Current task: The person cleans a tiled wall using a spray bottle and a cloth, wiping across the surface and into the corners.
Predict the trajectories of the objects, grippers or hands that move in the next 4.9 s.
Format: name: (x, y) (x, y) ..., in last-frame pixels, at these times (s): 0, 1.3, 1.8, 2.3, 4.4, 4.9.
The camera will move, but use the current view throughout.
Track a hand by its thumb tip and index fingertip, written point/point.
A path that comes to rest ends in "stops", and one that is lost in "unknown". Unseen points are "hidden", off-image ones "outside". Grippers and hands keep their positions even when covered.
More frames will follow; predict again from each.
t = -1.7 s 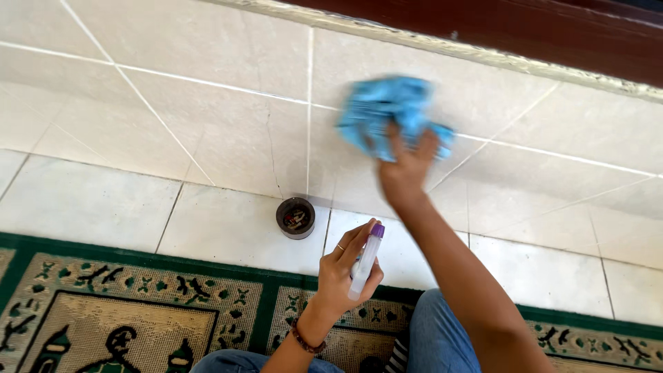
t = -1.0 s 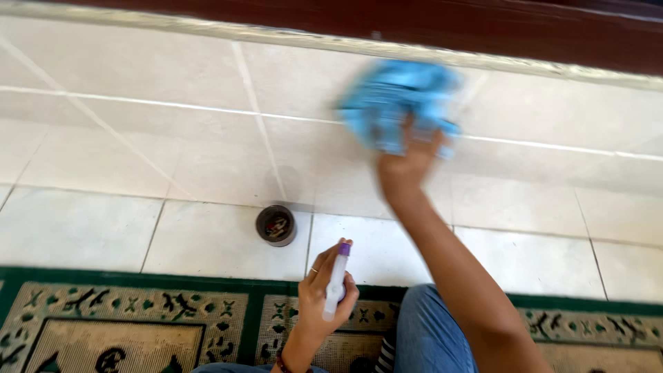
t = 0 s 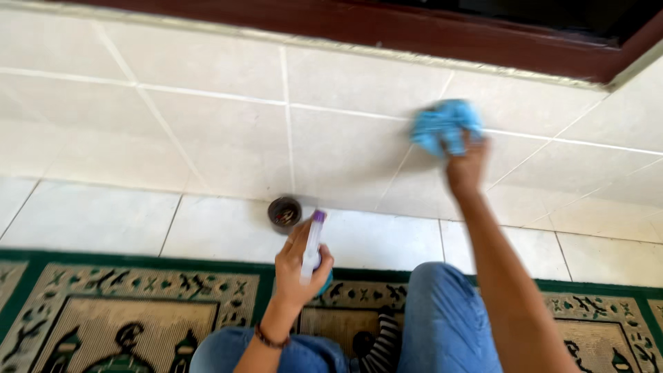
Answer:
blue cleaning cloth: (446, 126) (362, 111) (302, 104) (413, 156) (323, 81) (364, 109)
spray bottle with purple nozzle: (313, 252) (162, 236) (202, 226) (145, 237) (169, 239) (165, 235)
left hand: (321, 244)/(317, 214) (175, 236)/(159, 197) (210, 231)/(205, 187) (162, 243)/(157, 197) (178, 245)/(173, 204) (177, 247)/(168, 201)
right hand: (442, 144)/(454, 122) (373, 143)/(357, 116) (322, 134)/(293, 104) (429, 143)/(446, 134) (305, 113)/(302, 89) (351, 138)/(346, 110)

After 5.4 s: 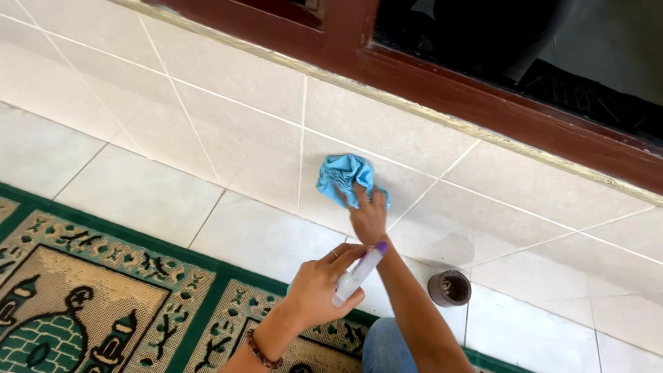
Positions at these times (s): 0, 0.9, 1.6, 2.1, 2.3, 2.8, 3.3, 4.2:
blue cleaning cloth: (347, 178) (464, 244) (435, 251) (353, 227) (437, 261) (331, 223) (404, 246) (351, 167)
spray bottle with purple nozzle: (354, 279) (333, 271) (338, 270) (335, 275) (341, 272) (332, 283) (326, 274) (319, 270)
left hand: (360, 288)/(366, 248) (341, 276)/(347, 244) (345, 277)/(350, 238) (343, 283)/(349, 241) (347, 283)/(354, 242) (340, 286)/(346, 247) (332, 278)/(333, 242) (329, 275)/(323, 240)
right hand: (364, 202)/(358, 186) (455, 257)/(461, 238) (431, 260)/(420, 247) (360, 247)/(357, 239) (433, 275)/(433, 272) (329, 235)/(329, 229) (400, 262)/(392, 250) (355, 192)/(349, 173)

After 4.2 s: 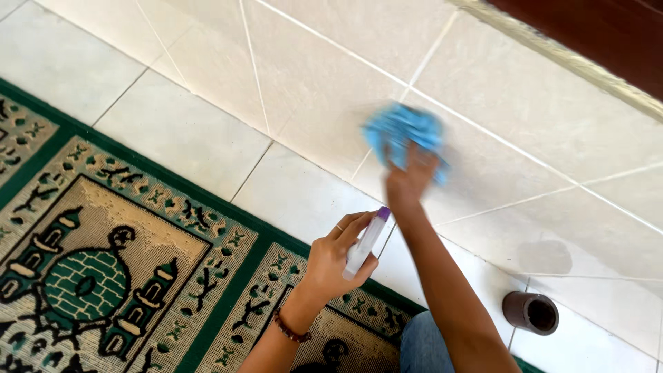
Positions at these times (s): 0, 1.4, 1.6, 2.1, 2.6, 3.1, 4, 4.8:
blue cleaning cloth: (405, 137) (540, 108) (426, 88) outside (597, 251) (496, 222) (530, 248) (457, 242)
spray bottle with purple nozzle: (363, 247) (374, 256) (373, 252) (380, 254) (380, 253) (380, 253) (364, 245) (344, 245)
left hand: (372, 253)/(370, 216) (384, 257)/(387, 223) (383, 257)/(386, 221) (390, 252)/(404, 218) (390, 252)/(405, 221) (391, 252)/(402, 221) (374, 244)/(384, 209) (357, 248)/(359, 208)
right hand: (405, 165)/(401, 143) (504, 146)/(531, 116) (431, 129)/(426, 117) outside (557, 251)/(588, 241) (487, 235)/(505, 219) (519, 253)/(524, 242) (447, 254)/(444, 244)

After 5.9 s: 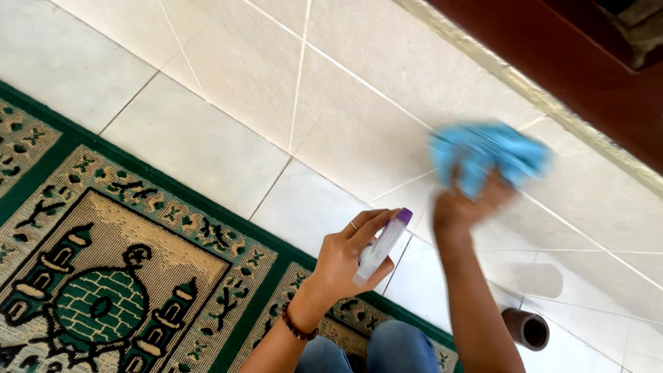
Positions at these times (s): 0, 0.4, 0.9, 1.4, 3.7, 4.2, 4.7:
blue cleaning cloth: (487, 155) (617, 260) (570, 197) (593, 207) (660, 296) (532, 186) (521, 155)
spray bottle with purple nozzle: (377, 252) (368, 270) (398, 254) (389, 250) (409, 312) (411, 318) (432, 322)
left hand: (388, 258)/(392, 211) (380, 275)/(384, 224) (404, 268)/(411, 220) (401, 253)/(406, 213) (421, 313)/(435, 281) (421, 322)/(428, 282) (441, 328)/(446, 288)
right hand: (466, 170)/(472, 161) (574, 237)/(593, 238) (551, 212)/(553, 196) (577, 228)/(580, 208) (589, 289)/(642, 275) (532, 211)/(554, 204) (534, 195)/(555, 174)

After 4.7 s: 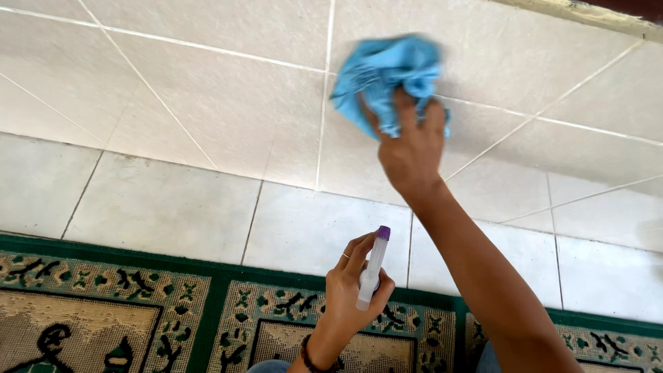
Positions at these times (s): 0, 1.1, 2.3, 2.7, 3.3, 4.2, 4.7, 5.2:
blue cleaning cloth: (388, 85) (578, 132) (359, 137) (400, 161) (445, 186) (364, 197) (480, 219) (537, 225)
spray bottle with purple nozzle: (371, 273) (359, 269) (305, 255) (312, 255) (311, 255) (339, 265) (376, 265) (377, 282)
left hand: (381, 275)/(373, 236) (371, 269)/(359, 228) (317, 251)/(297, 219) (322, 254)/(306, 215) (323, 251)/(304, 211) (352, 265)/(339, 223) (389, 269)/(382, 241) (388, 282)/(381, 258)
right hand: (419, 119)/(419, 90) (529, 138)/(560, 109) (368, 159)/(368, 143) (397, 178)/(388, 159) (437, 198)/(426, 184) (365, 221)/(365, 216) (483, 248)/(470, 228) (518, 248)/(528, 225)

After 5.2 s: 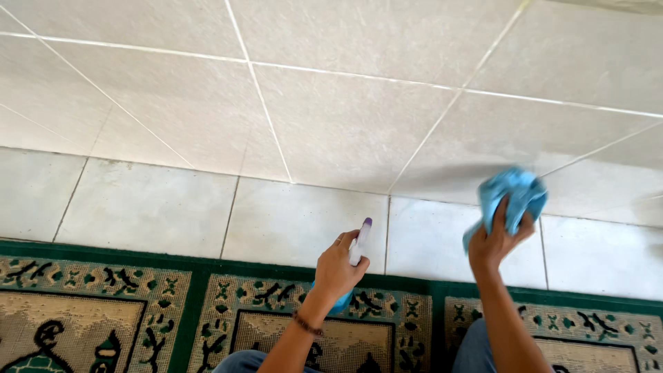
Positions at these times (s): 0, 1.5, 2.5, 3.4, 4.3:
blue cleaning cloth: (511, 199) (407, 197) (346, 187) (497, 200) (511, 125)
spray bottle with purple nozzle: (353, 255) (334, 249) (320, 246) (312, 260) (305, 260)
left hand: (363, 255)/(358, 233) (343, 247)/(336, 215) (331, 238)/(322, 208) (324, 249)/(323, 231) (317, 252)/(312, 230)
right hand: (494, 222)/(502, 198) (401, 212)/(396, 205) (355, 210)/(349, 197) (481, 209)/(480, 199) (466, 142)/(501, 128)

